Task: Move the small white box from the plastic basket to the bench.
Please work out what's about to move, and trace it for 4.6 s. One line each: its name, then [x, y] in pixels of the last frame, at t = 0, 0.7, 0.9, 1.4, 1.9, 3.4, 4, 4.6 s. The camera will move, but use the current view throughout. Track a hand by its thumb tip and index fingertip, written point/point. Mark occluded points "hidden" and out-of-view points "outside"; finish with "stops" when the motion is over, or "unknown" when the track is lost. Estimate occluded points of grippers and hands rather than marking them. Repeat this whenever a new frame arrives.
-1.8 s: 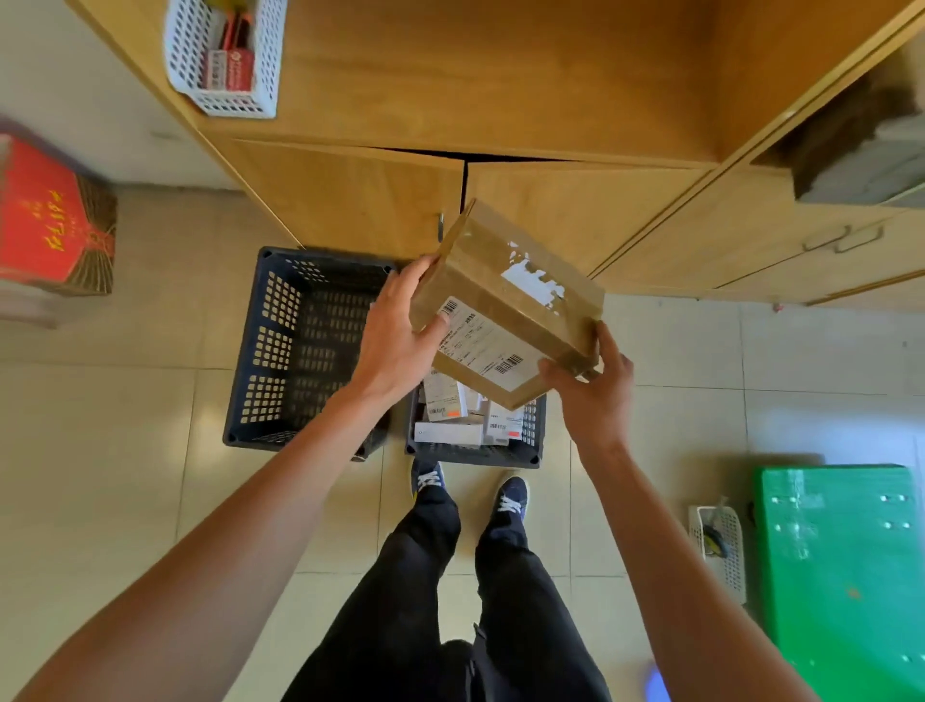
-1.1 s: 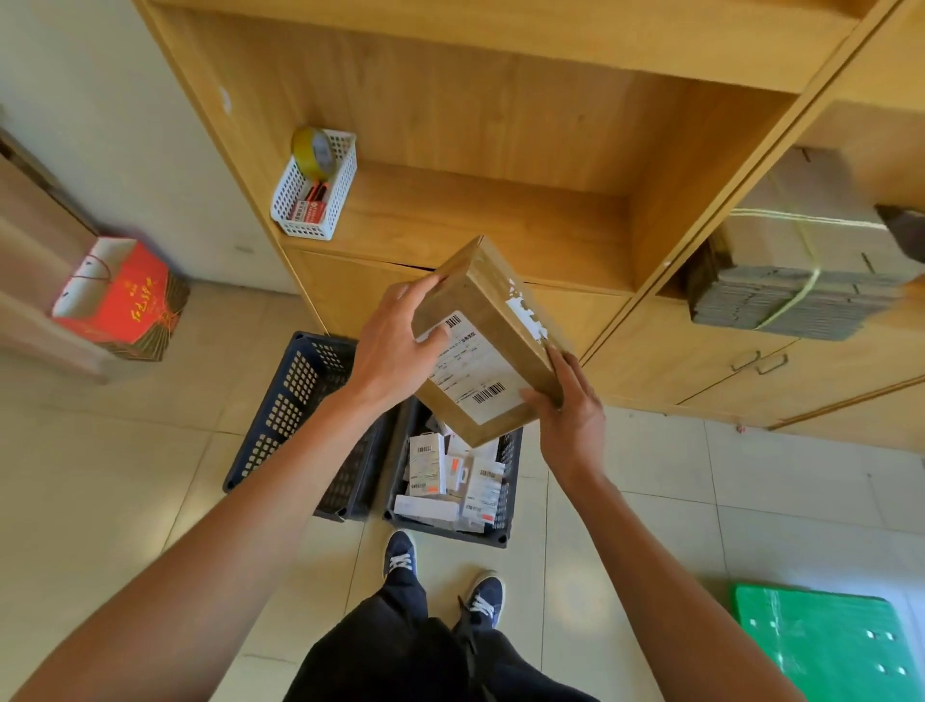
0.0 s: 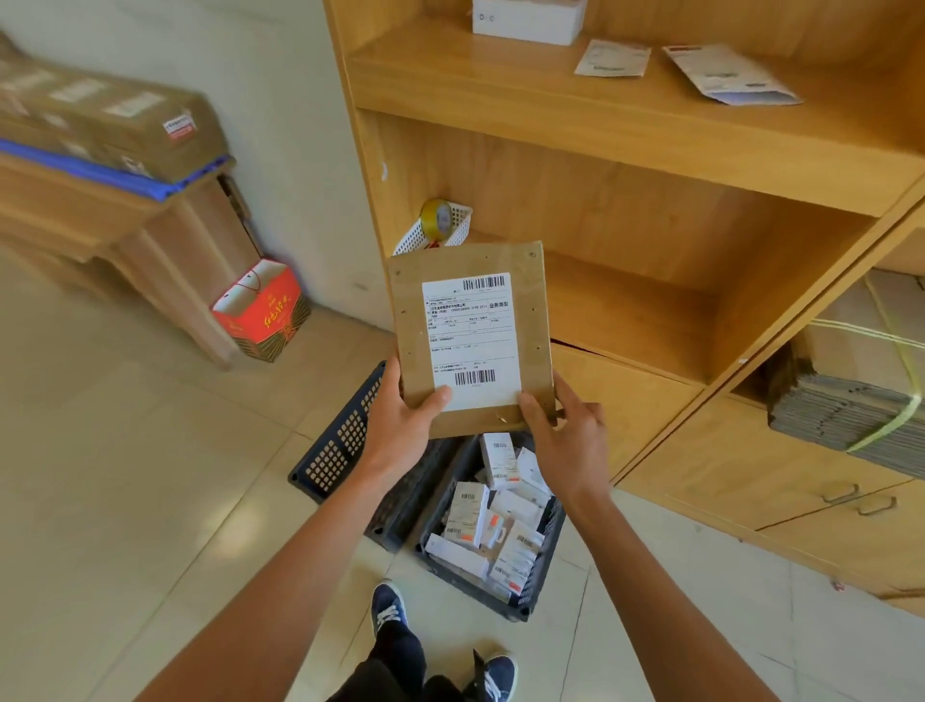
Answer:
brown cardboard box with shipping label: [471, 337] [161, 402] [44, 425] outside outside outside outside outside
left hand: [449, 391]/[427, 345] [138, 465]/[75, 412] [26, 491]/outside outside outside outside outside outside
right hand: [530, 393]/[545, 366] [204, 466]/[206, 399] [90, 484]/[88, 415] outside outside outside outside outside

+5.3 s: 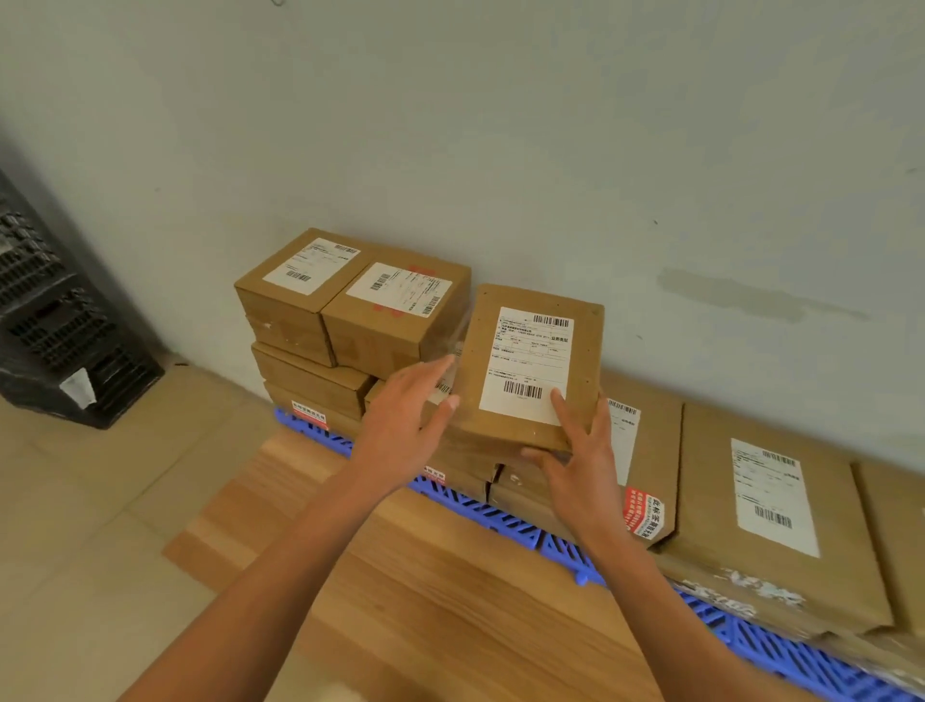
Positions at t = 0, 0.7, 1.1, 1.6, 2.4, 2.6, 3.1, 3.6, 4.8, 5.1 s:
brown cardboard box with shipping label: [528, 369] [499, 325] [493, 329] [491, 329] [492, 355] [492, 355] hidden hidden hidden hidden
left hand: [452, 395]/[448, 355] [440, 344]/[436, 320] [440, 354]/[442, 329] [443, 349]/[444, 328] [634, 523]/[648, 481] outside outside unknown
right hand: [527, 454]/[551, 386] [496, 381]/[525, 335] [489, 381]/[518, 337] [489, 377]/[513, 341] [714, 591]/[732, 545] outside unknown

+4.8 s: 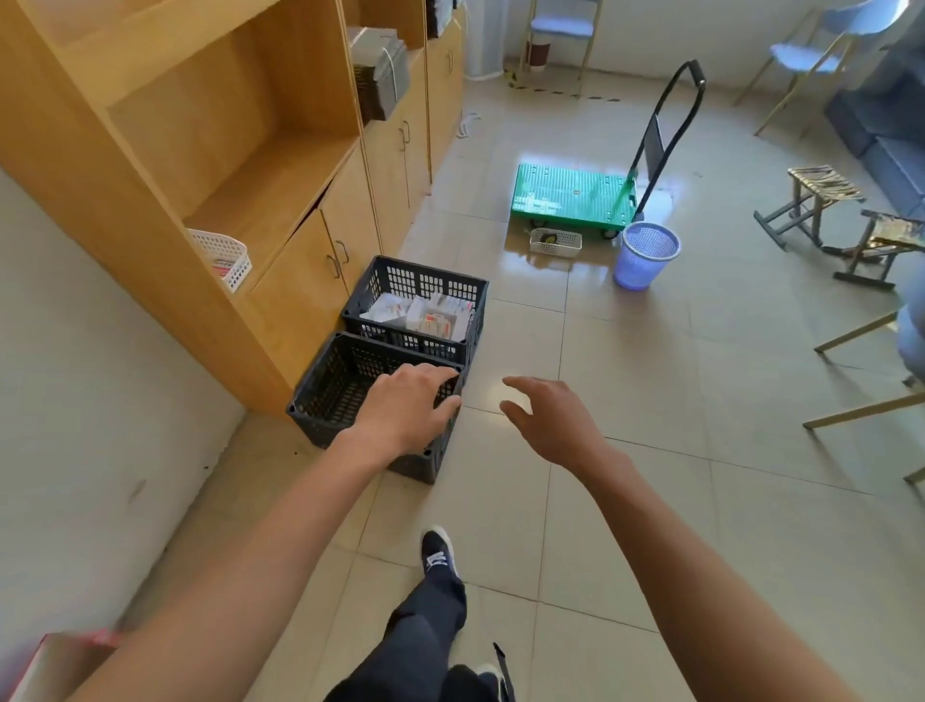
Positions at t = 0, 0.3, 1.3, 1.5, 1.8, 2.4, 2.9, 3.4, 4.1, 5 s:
small white box with barcode label: [432, 323] [432, 323] [432, 323] [432, 323] [432, 323] [432, 323] [432, 323] [426, 331] [426, 326] [405, 249]
small white box with barcode label: [452, 308] [452, 308] [452, 308] [452, 308] [452, 308] [452, 308] [452, 308] [449, 307] [447, 305] [419, 226]
left hand: [458, 394]/[453, 365] [441, 308]/[433, 290] [492, 218]/[480, 215] [478, 222]/[464, 222] [457, 230]/[445, 233] [441, 261]/[431, 264] [440, 311]/[426, 318] [436, 322]/[418, 335] [441, 319]/[420, 326] [434, 248]/[405, 248]
right hand: [506, 402]/[506, 379] [498, 331]/[497, 315] [525, 219]/[514, 214] [511, 217]/[500, 215] [489, 218]/[476, 217] [471, 252]/[461, 253] [462, 297]/[450, 298] [452, 312]/[441, 304] [453, 314]/[437, 301] [437, 235]/[418, 224]

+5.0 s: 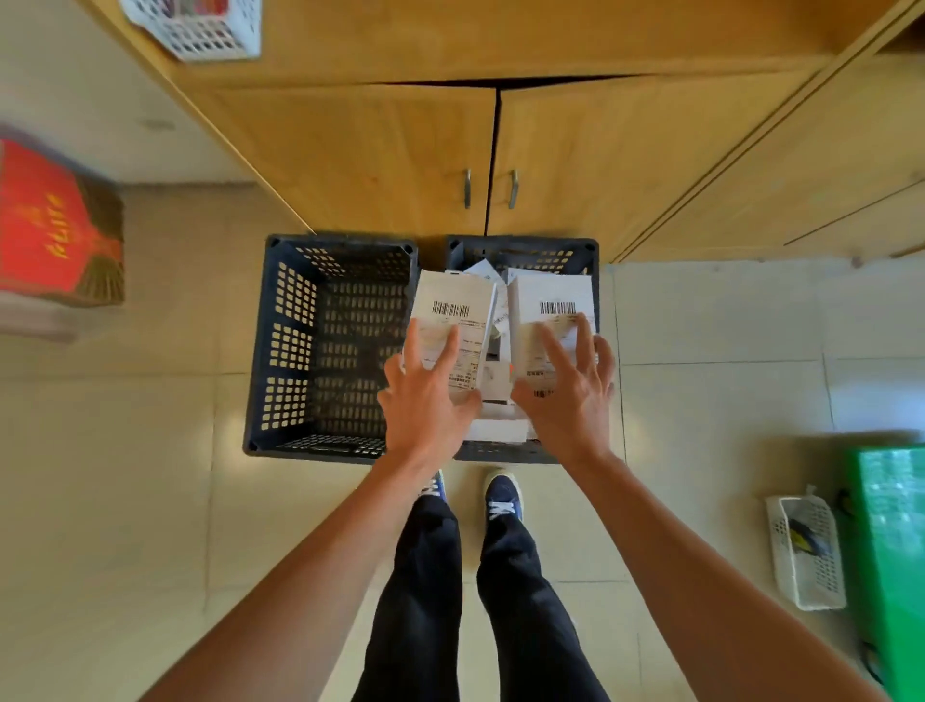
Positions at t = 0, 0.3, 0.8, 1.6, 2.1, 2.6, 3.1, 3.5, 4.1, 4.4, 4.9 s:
small white box with barcode label: [449, 333] [370, 322] outside outside outside outside outside outside outside outside outside
small white box with barcode label: [552, 333] [520, 308] [114, 351] outside outside outside outside outside outside outside outside
left hand: [479, 394]/[454, 331] [417, 394]/[365, 314] [16, 546]/outside outside outside outside outside outside outside outside outside
right hand: [520, 389]/[539, 335] [494, 392]/[508, 304] [110, 470]/[49, 339] outside outside outside outside outside outside outside outside

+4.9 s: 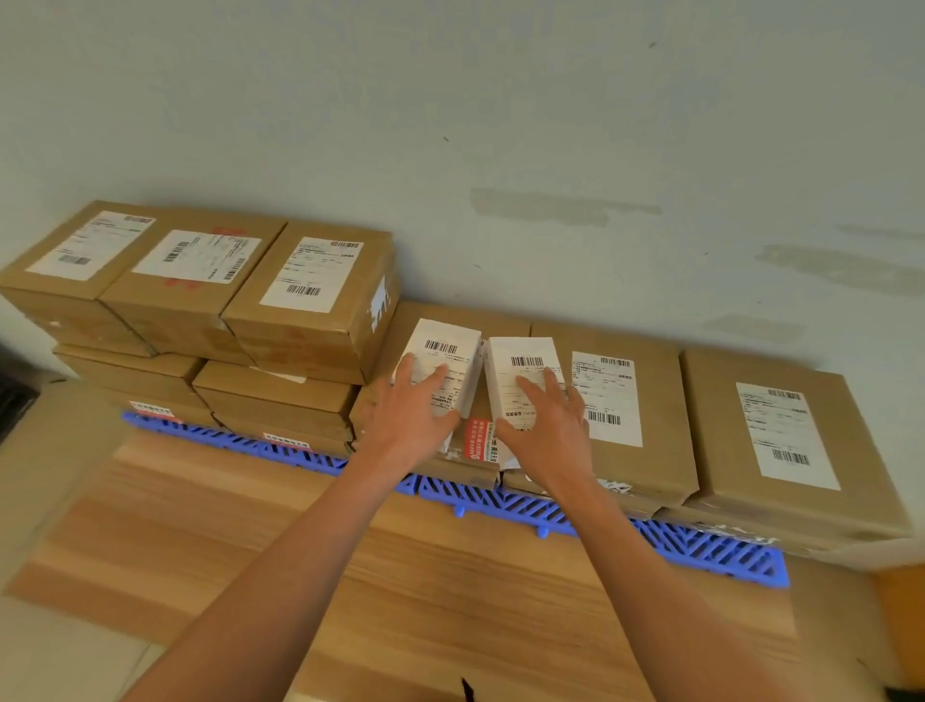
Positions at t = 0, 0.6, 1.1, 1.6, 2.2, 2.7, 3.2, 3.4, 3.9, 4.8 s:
small white box with barcode label: [439, 376] [446, 360] [438, 358] [424, 342] [424, 342] [424, 336] [424, 336] hidden hidden hidden
small white box with barcode label: [525, 395] [513, 377] [493, 364] [478, 346] [475, 347] [474, 346] [474, 346] hidden hidden hidden
left hand: [460, 410]/[443, 362] [455, 371]/[446, 340] [385, 337]/[386, 310] [359, 355]/[373, 331] [372, 345]/[376, 321] [479, 380]/[494, 355] outside outside outside unknown
right hand: [498, 421]/[521, 376] [488, 386]/[504, 357] [428, 411]/[450, 356] [426, 386]/[431, 347] [418, 374]/[431, 345] [529, 434]/[539, 407] outside outside unknown

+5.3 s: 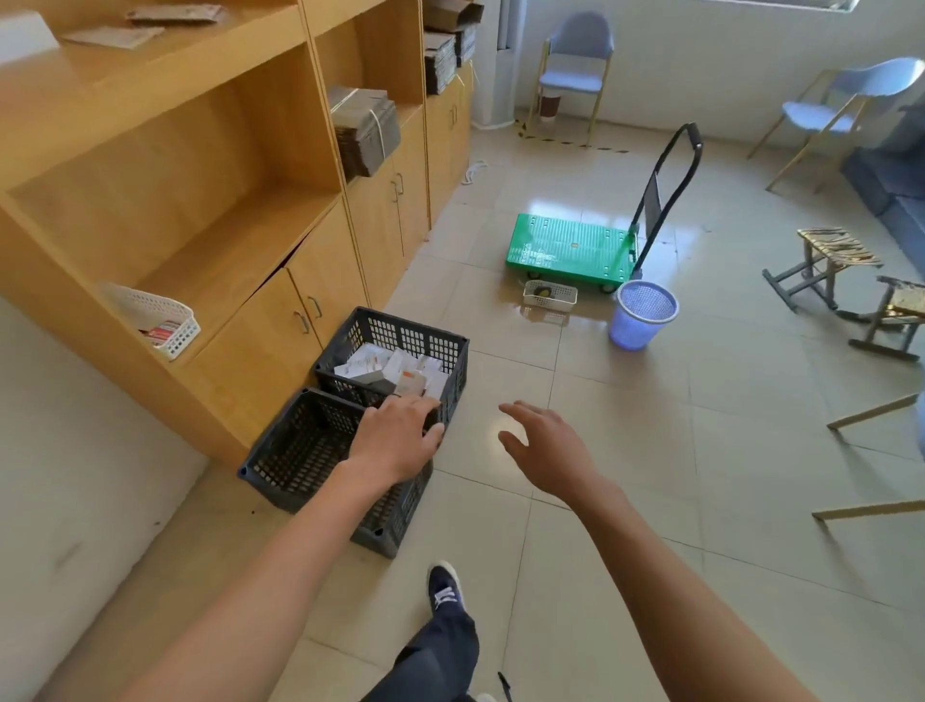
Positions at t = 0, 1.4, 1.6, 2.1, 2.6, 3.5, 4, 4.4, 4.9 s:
small white box with barcodes and orange mark: [363, 365] [363, 365] [363, 365] [363, 365] [363, 365] [360, 368] [371, 326] [389, 301] [389, 243]
small white box with hang tab and orange sticker: [409, 385] [409, 385] [409, 385] [409, 385] [409, 385] [407, 393] [402, 367] [383, 346] [385, 302]
left hand: [442, 422]/[436, 397] [431, 296]/[420, 297] [418, 310]/[408, 313] [415, 338]/[407, 340] [417, 372]/[406, 373] [419, 398]/[394, 375] [416, 361]/[386, 355] [400, 334]/[368, 342] [394, 289]/[359, 302]
right hand: [504, 433]/[503, 405] [469, 275]/[457, 273] [453, 285]/[441, 283] [431, 318]/[420, 319] [414, 352]/[402, 352] [371, 374]/[355, 365] [383, 336]/[372, 325] [404, 317]/[391, 305] [410, 263]/[388, 248]

